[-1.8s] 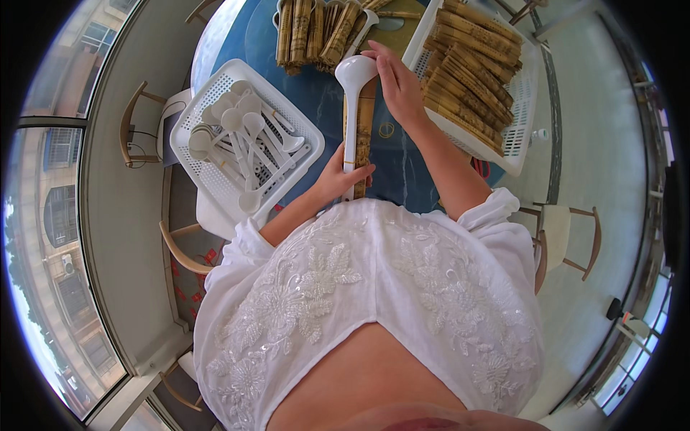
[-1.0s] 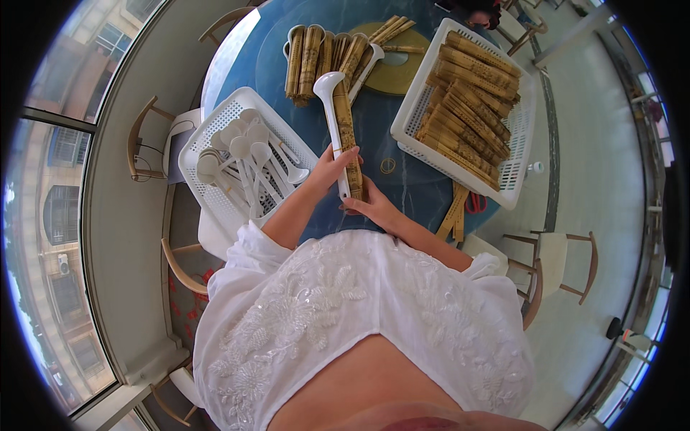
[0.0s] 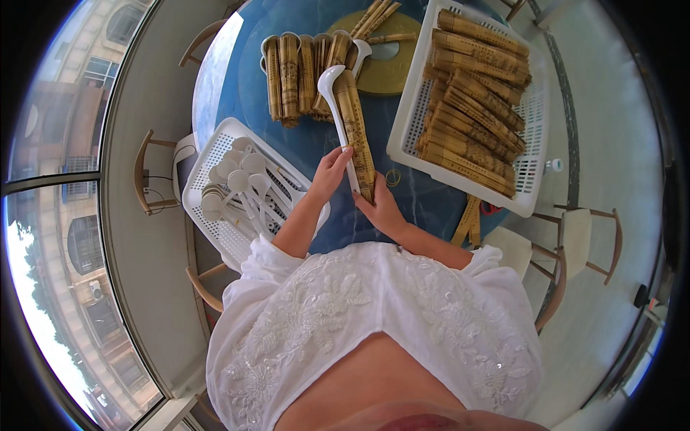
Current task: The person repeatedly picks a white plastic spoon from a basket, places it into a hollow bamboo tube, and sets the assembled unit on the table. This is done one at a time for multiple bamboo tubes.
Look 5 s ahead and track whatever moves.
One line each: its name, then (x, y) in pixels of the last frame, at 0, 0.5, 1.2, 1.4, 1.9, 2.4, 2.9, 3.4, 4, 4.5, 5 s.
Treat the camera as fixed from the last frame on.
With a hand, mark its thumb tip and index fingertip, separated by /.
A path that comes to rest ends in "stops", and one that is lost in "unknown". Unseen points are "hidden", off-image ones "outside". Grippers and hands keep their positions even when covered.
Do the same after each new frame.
white plastic ladle: (339, 124) (340, 136) (332, 157) (329, 157) (322, 114) (306, 60) (308, 56) (302, 67) stops
rolled bamboo slat tube: (356, 135) (357, 147) (353, 168) (350, 168) (336, 134) (315, 74) stops
left hand: (349, 149)/(356, 149) (344, 153)/(348, 147) (347, 177)/(357, 166) (342, 174)/(355, 164) (345, 145)/(332, 132) (319, 83)/(302, 72) (322, 78)/(303, 65) (237, 160)/(232, 154) (277, 214)/(268, 216) (273, 204)/(270, 208) (250, 206)/(251, 207)
right hand: (355, 195)/(367, 172) (361, 215)/(365, 193) (364, 242)/(366, 215) (364, 240)/(368, 211) (355, 242)/(364, 203) (381, 225)/(379, 215) (383, 222)/(382, 215) (384, 229)/(383, 221) (388, 240)/(385, 231) (394, 243)/(393, 235) (459, 180)/(457, 169)

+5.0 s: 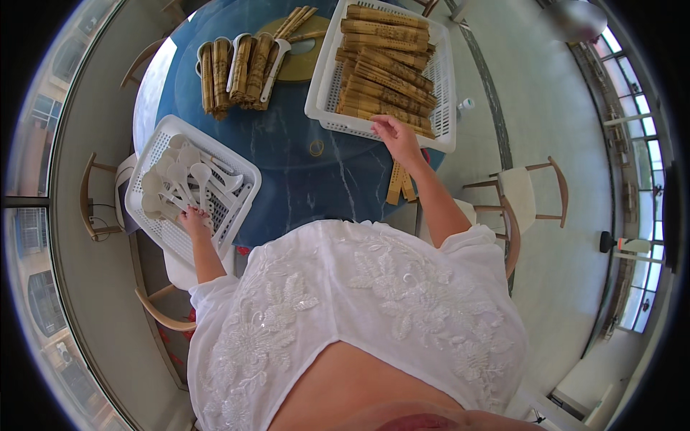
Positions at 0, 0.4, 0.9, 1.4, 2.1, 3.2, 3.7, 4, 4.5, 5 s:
white plastic ladle: (183, 191) (171, 188) (202, 175) (219, 166) (353, 149) (378, 125) (325, 114) (308, 113) (281, 110) (279, 113)
rolled bamboo slat tube: (379, 120) (372, 114) (372, 115) (379, 117) (304, 154) (264, 167) (275, 176) (279, 175) (277, 176) (274, 179)
left hand: (187, 204)/(188, 206) (184, 198)/(192, 194) (220, 195)/(226, 198) (232, 189)/(242, 193) (331, 192)/(334, 189) (256, 155)/(267, 146) (253, 156)/(284, 152) (256, 155)/(290, 150) (264, 167)/(273, 152) (274, 188)/(273, 177)
right hand: (375, 126)/(372, 120) (395, 129)/(392, 115) (395, 131)/(398, 120) (398, 123)/(396, 106) (316, 164)/(307, 149) (349, 112)/(335, 124) (326, 93)/(311, 104) (309, 75)/(300, 99) (280, 67)/(273, 88) (278, 72)/(269, 89)

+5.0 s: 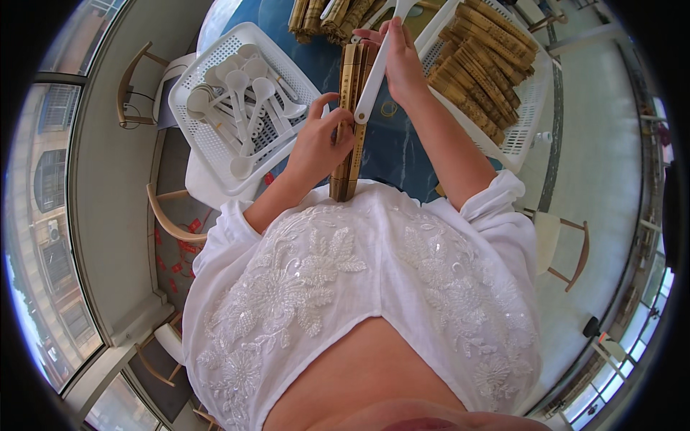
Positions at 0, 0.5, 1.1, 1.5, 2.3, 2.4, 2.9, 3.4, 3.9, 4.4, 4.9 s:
white plastic ladle: (382, 59) (379, 57) (377, 58) (377, 55) (380, 69) (377, 78) (376, 106) (368, 90) (358, 44) outside outside
rolled bamboo slat tube: (350, 121) (355, 121) (360, 117) (363, 115) (374, 114) (371, 114) (369, 119) (372, 115) (366, 57) (317, 1) (322, 0)
left hand: (346, 130)/(350, 118) (353, 131)/(347, 123) (356, 129)/(350, 124) (362, 132)/(354, 123) (361, 137)/(359, 130) (359, 136)/(357, 129) (366, 137)/(351, 105) (377, 155)/(364, 129) (361, 96)/(350, 87) (316, 10)/(298, 9) (328, 8)/(307, 9)
right hand: (397, 20)/(380, 33) (392, 20)/(375, 33) (368, 42)/(372, 21) (383, 34)/(382, 27) outside (407, 6)/outside (406, 38)/(394, 32) (381, 64)/(390, 56) (393, 71)/(395, 64) (393, 151)/(386, 149) (398, 149)/(391, 148)

